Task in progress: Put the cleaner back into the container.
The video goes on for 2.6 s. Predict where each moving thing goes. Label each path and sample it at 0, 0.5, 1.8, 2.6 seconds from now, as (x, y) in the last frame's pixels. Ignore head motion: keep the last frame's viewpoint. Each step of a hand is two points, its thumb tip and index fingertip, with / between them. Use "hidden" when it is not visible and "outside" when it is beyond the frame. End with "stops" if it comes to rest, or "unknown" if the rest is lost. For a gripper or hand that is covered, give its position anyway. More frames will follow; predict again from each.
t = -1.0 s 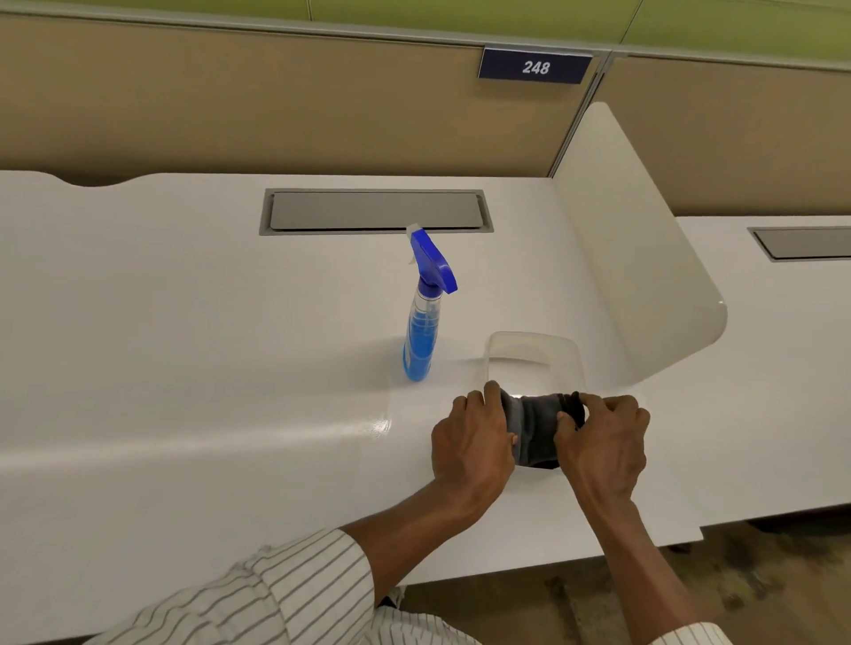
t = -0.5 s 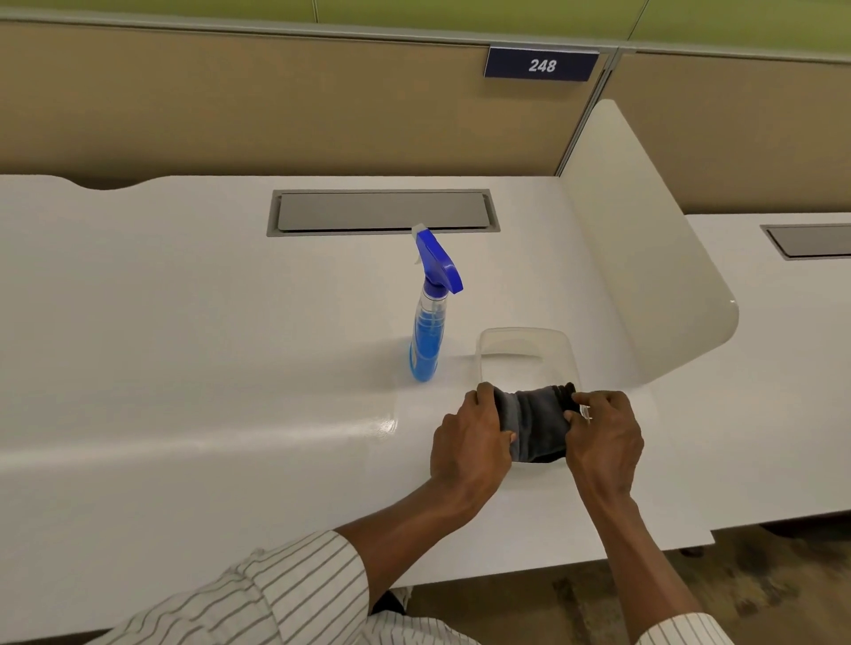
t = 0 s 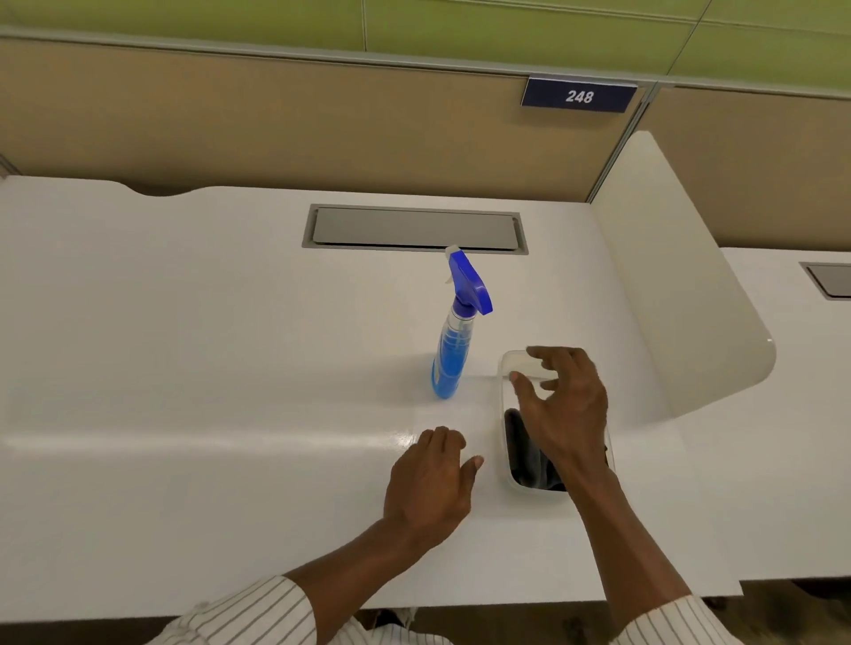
blue spray cleaner bottle: (455, 338) (455, 338) (564, 357) (564, 360)
left hand: (482, 456)/(461, 442) (454, 525)/(437, 475) (456, 517)/(443, 465) (448, 515)/(442, 469)
right hand: (514, 376)/(532, 351) (445, 335)/(477, 305) (554, 336)/(604, 349) (551, 368)/(607, 377)

